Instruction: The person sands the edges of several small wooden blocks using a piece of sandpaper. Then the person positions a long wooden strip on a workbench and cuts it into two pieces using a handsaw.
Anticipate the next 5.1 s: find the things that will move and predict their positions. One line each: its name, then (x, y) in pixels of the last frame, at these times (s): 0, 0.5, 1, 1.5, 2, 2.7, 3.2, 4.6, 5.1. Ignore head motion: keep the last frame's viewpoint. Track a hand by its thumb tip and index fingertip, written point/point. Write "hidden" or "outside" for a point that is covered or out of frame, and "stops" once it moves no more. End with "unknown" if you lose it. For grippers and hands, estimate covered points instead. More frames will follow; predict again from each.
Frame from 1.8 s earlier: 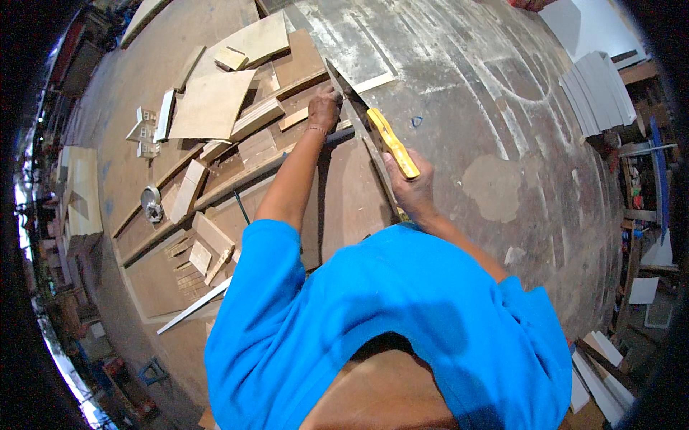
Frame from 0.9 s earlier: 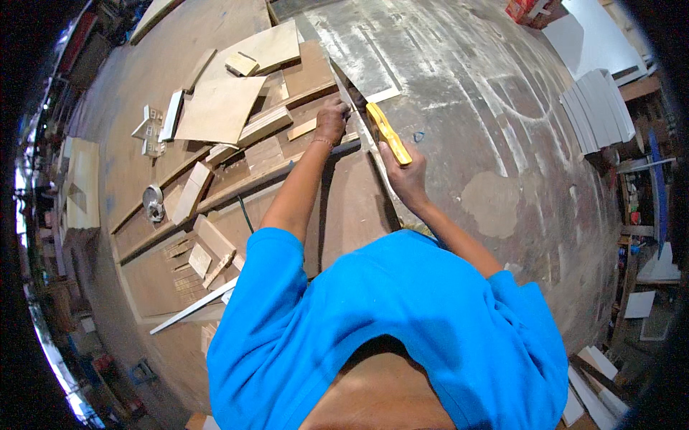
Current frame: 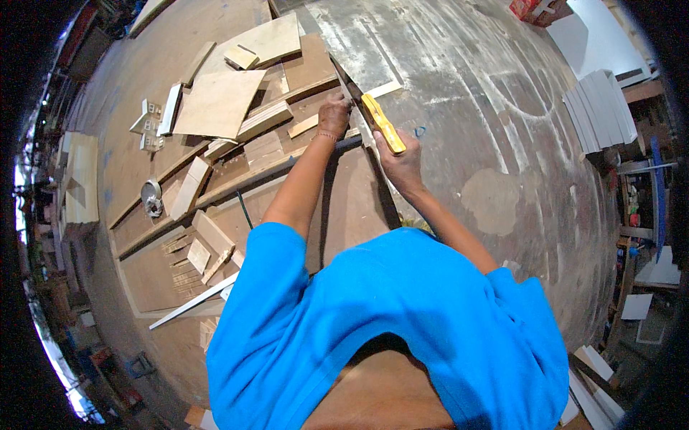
handsaw with yellow handle: (367, 102) (378, 123) (373, 110) (375, 114) (375, 101) (367, 97) (364, 104) (370, 95) (378, 93)
long thin wooden strip: (349, 105) (348, 105) (344, 99) (346, 98) (348, 90) (343, 90) (338, 92) stops
left hand: (349, 108)/(351, 104) (349, 108)/(347, 105) (345, 101)/(341, 97) (345, 101)/(347, 97) (349, 91)/(351, 90) (343, 93)/(342, 90) (333, 100)/(335, 94) stops
right hand: (380, 136)/(386, 143) (394, 165)/(401, 170) (387, 151)/(391, 157) (387, 155)/(393, 160) (384, 140)/(389, 145) (378, 136)/(384, 139) (376, 144)/(384, 150) (382, 133)/(390, 141) (388, 131)/(393, 136)

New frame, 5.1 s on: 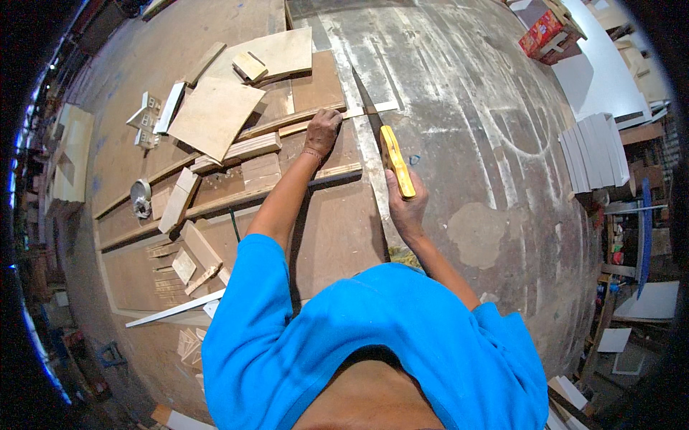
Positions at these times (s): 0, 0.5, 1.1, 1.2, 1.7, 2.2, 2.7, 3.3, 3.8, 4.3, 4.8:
handsaw with yellow handle: (385, 132) (387, 130) (371, 127) (370, 127) (372, 135) (371, 131) (368, 129) (371, 130) (365, 120) (358, 110) (361, 114)
right hand: (390, 172)/(394, 178) (387, 171)/(394, 179) (377, 169)/(385, 179) (376, 169)/(384, 179) (376, 179)/(381, 180) (376, 172)/(383, 181) (376, 169)/(382, 177) (380, 166)/(385, 173) (372, 152)/(378, 155) (367, 135)/(376, 142) (373, 133)/(381, 142)

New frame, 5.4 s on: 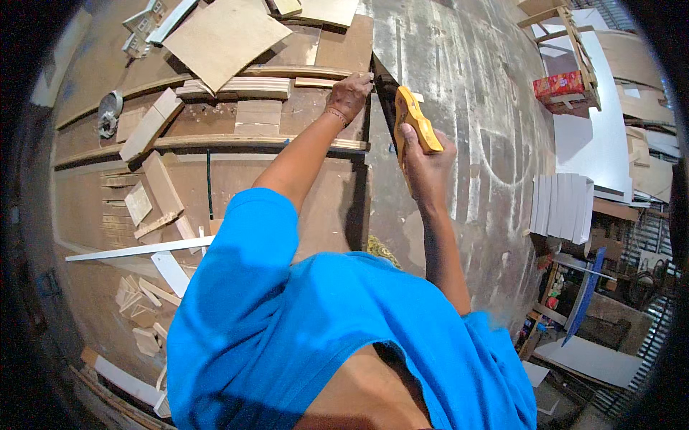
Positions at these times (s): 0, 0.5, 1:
right hand: (406, 128)/(409, 134) (407, 111)/(409, 121) (407, 129)/(408, 135)

